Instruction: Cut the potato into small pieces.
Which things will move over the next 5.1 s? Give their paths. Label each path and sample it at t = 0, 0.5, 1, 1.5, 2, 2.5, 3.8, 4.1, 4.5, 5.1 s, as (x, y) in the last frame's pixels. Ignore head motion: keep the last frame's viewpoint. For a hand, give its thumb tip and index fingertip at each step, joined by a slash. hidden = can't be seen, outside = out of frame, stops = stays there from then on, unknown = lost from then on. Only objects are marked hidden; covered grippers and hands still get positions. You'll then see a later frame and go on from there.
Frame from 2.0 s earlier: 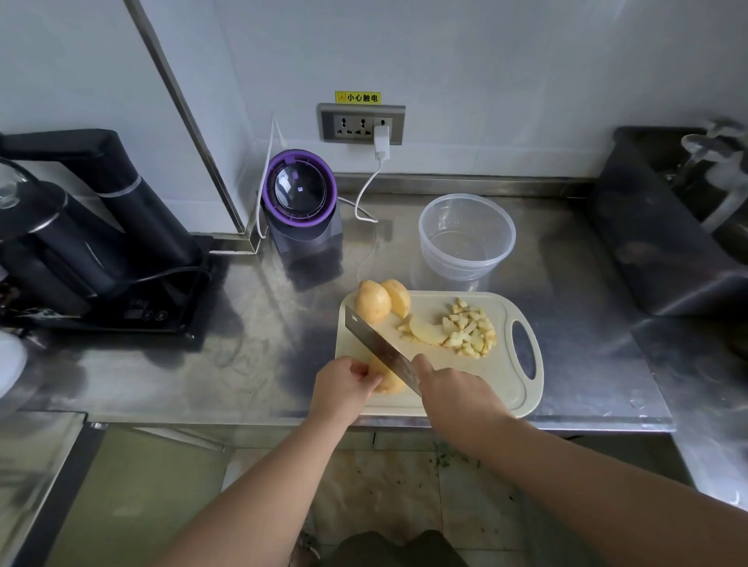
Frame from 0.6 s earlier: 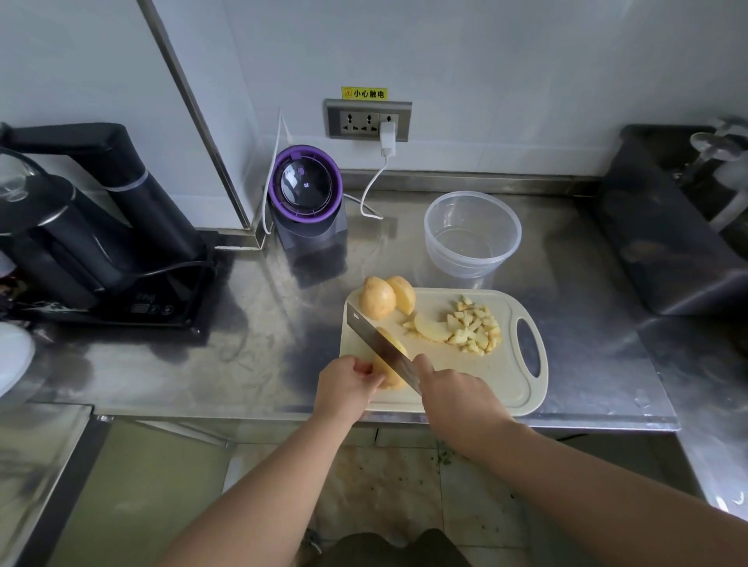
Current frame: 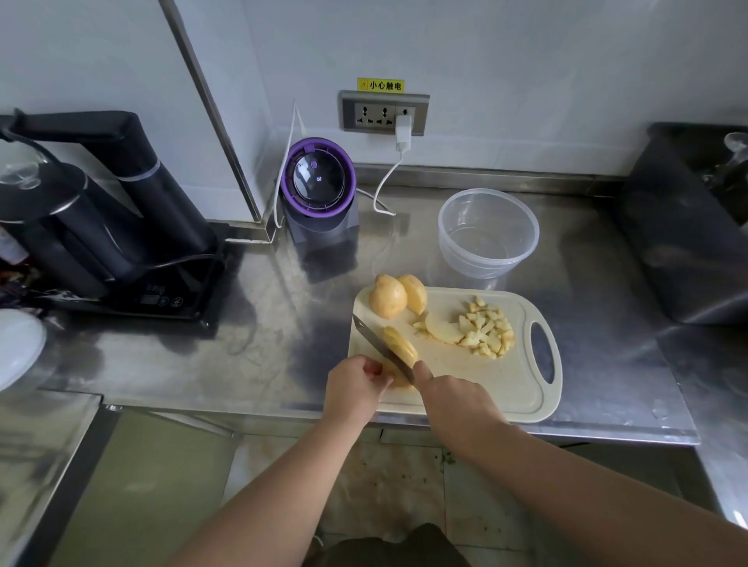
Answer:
left hand: (391, 369)/(384, 367) (392, 374)/(383, 369) (391, 375)/(386, 373) (388, 375)/(383, 371) (388, 377)/(381, 376) (389, 375)/(382, 376) (387, 378)/(384, 380) (387, 377)/(386, 380) (385, 376)/(385, 376) (388, 379)/(386, 383)
right hand: (436, 398)/(416, 366) (444, 401)/(427, 370) (445, 401)/(420, 367) (431, 402)/(412, 369) (437, 398)/(418, 368) (441, 400)/(412, 355) (438, 398)/(406, 352) stops

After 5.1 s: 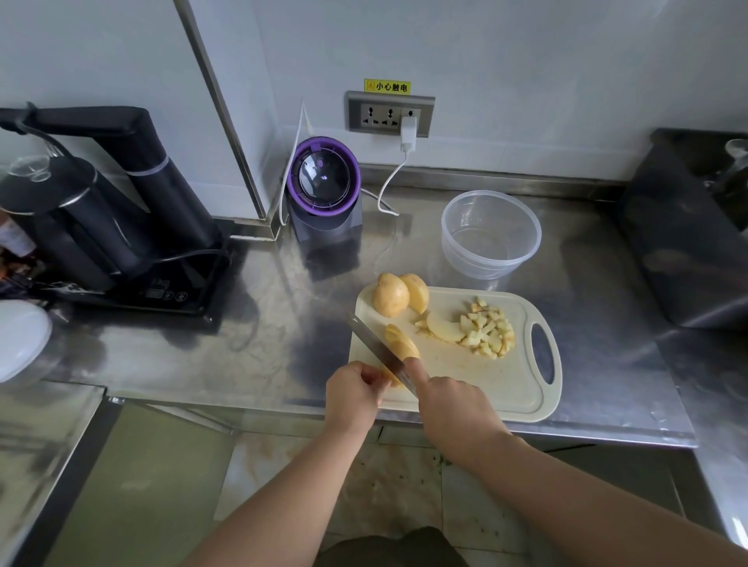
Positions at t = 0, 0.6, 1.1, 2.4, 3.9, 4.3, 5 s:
steel kitchen knife: (383, 354) (378, 354) (386, 351) (392, 383) (528, 326) (526, 320) (487, 322)
large potato half: (399, 352) (400, 351) (399, 347) (414, 350) (414, 350) (414, 350) (405, 353)
thin potato slice: (444, 329) (444, 329) (444, 329) (444, 329) hidden hidden (371, 316)
small rounded potato end piece: hidden hidden hidden (341, 356) (474, 369) stops
left hand: (388, 376)/(387, 379) (384, 378)/(386, 381) (384, 378)/(386, 381) (349, 360)/(347, 356) (465, 340)/(463, 319) (439, 320)/(443, 323) (396, 364)/(411, 328)
right hand: (434, 400)/(406, 354) (427, 400)/(400, 359) (432, 393)/(408, 351) (425, 407)/(404, 378) (550, 361)/(533, 348) (546, 360)/(538, 358) (515, 360)/(500, 354)

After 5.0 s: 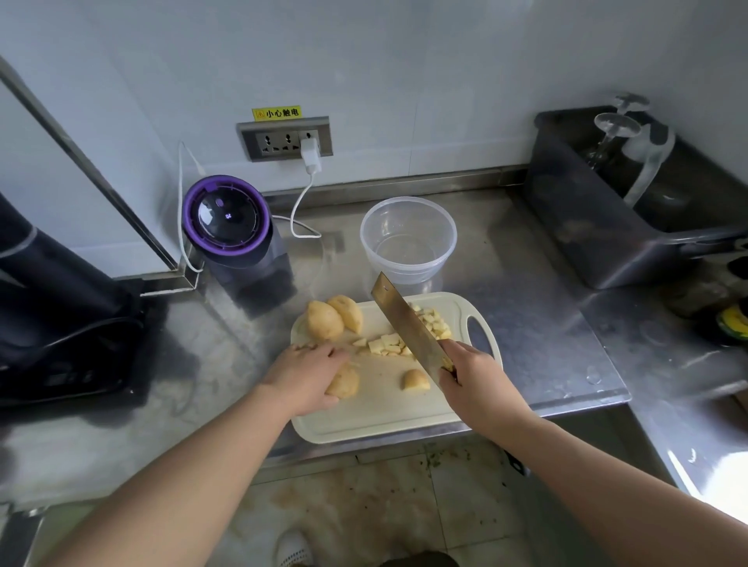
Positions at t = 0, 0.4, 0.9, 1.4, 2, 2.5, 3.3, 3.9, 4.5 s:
steel kitchen knife: (415, 331) (421, 332) (446, 332) (411, 383) (405, 396) (400, 396) (396, 399) (415, 378) (422, 375)
large potato half: (341, 381) (327, 362) stops
small rounded potato end piece: (415, 380) (415, 380) (421, 384) (388, 401) (393, 399) (387, 399) (389, 399) (393, 397) (392, 389)
left hand: (339, 392)/(350, 350) (337, 377)/(320, 334) (410, 376)/(417, 363) (386, 402)/(383, 382) (388, 391)/(384, 392) (384, 394)/(384, 389) (382, 394)/(383, 395) (375, 388)/(377, 376) (394, 385)/(381, 375)
right hand: (447, 363)/(434, 359) (453, 363)/(440, 359) (481, 367)/(472, 374) (452, 412)/(436, 403) (462, 436)/(436, 414) (457, 437)/(430, 413) (456, 444)/(426, 417) (462, 415)/(452, 406) (467, 407)/(451, 387)

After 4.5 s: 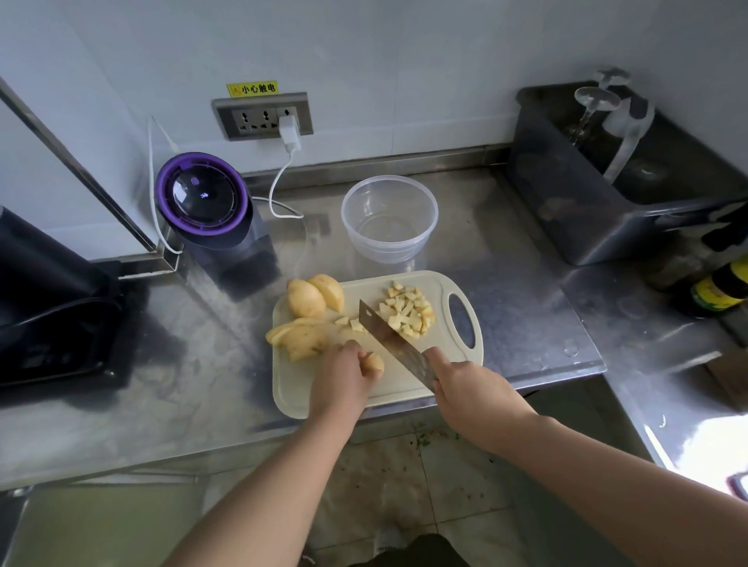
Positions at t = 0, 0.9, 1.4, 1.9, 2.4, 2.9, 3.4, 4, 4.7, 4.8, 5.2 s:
steel kitchen knife: (401, 348) (389, 374) (429, 322) (385, 341) (372, 339) (368, 340) (369, 343) (370, 341) (381, 343) (383, 351) (388, 358)
small rounded potato end piece: (373, 364) (367, 363) (393, 341) stops
small stack of potato slices: hidden hidden hidden hidden hidden hidden hidden (310, 349) (354, 377) (359, 376) (360, 373)
left hand: (375, 361)/(363, 352) (366, 364)/(363, 357) (386, 341)/(381, 333) (303, 331)/(303, 322) (298, 378)/(295, 343) (310, 362)/(296, 346) (308, 358)/(298, 336) (304, 372)/(296, 344) (357, 365)/(346, 367) (363, 368)/(348, 365) (368, 387)/(351, 356)
right hand: (445, 378)/(429, 359) (442, 413)/(410, 383) (472, 354)/(455, 326) (429, 363)/(410, 341) (412, 360)/(394, 333) (406, 360)/(392, 341) (408, 362)/(393, 340) (411, 364)/(394, 343) (419, 370)/(403, 338) (422, 379)/(405, 347) (431, 396)/(411, 370)

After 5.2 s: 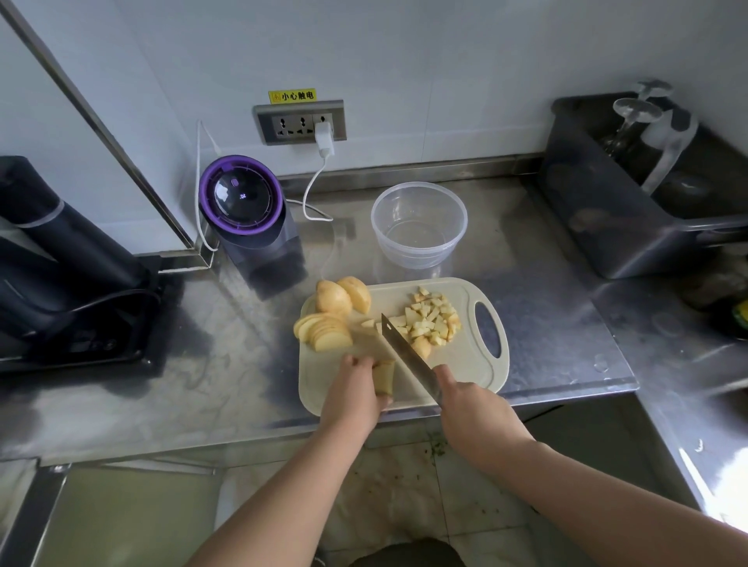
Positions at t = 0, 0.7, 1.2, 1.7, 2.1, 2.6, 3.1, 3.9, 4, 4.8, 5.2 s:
steel kitchen knife: (414, 362) (398, 362) (397, 365) (396, 369) (393, 369) (399, 368) (390, 376) (419, 338) (432, 328) (414, 354) (403, 366)
left hand: (391, 391)/(375, 359) (381, 377)/(378, 360) (375, 373)/(378, 362) (378, 372)/(378, 367) (380, 368)/(377, 364) (376, 369)/(376, 363) (377, 372)/(378, 371) (368, 367)/(372, 348) (375, 372)/(394, 343) (397, 369)/(377, 350) (389, 375)/(385, 364)
right hand: (456, 403)/(436, 376) (446, 397)/(419, 369) (452, 402)/(418, 371) (456, 407)/(420, 376) (447, 416)/(416, 378) (451, 412)/(424, 384) (446, 421)/(414, 383) (463, 374)/(446, 348) (474, 366)/(459, 337) (463, 391)/(439, 360) (462, 407)/(428, 376)

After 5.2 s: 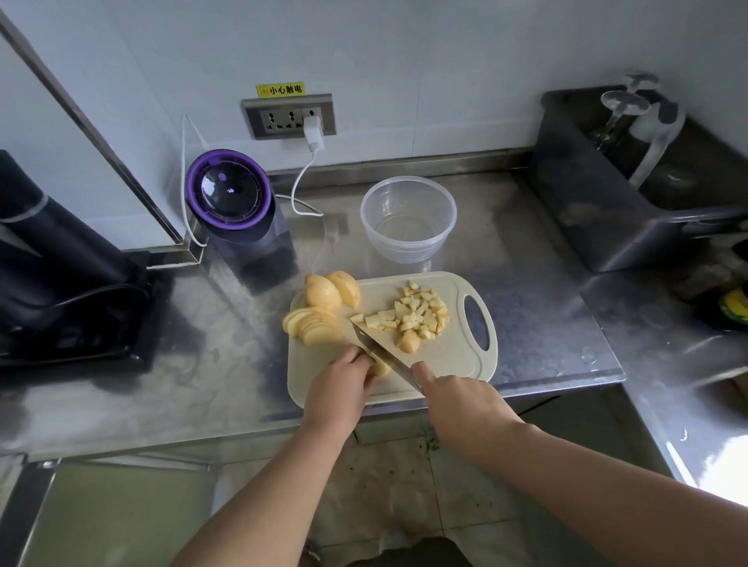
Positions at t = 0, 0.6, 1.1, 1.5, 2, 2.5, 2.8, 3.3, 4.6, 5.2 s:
steel kitchen knife: (390, 359) (389, 364) (384, 363) (388, 358) (384, 370) (384, 368) (386, 370) (399, 373) (396, 345) (396, 340)
small stack of potato slices: (379, 364) (379, 365) (378, 360) (375, 365) (378, 360) (378, 360) (377, 359) (378, 356) (418, 334) (418, 334)
small stack of potato slices: hidden hidden hidden hidden hidden hidden hidden hidden (325, 334) (351, 367)
left hand: (378, 368)/(374, 358) (373, 386)/(372, 375) (371, 386)/(366, 378) (359, 380)/(360, 372) (361, 381)/(367, 367) (358, 384)/(363, 372) (359, 379)/(362, 369) (342, 360)/(341, 360) (321, 336)/(308, 326) (351, 362)/(335, 355)
right hand: (448, 398)/(415, 368) (444, 402)/(414, 372) (436, 404)/(411, 376) (436, 392)/(412, 367) (437, 403)/(409, 379) (434, 401)/(408, 374) (431, 405)/(406, 377) (445, 392)/(427, 374) (432, 368)/(416, 339) (431, 368)/(418, 338)

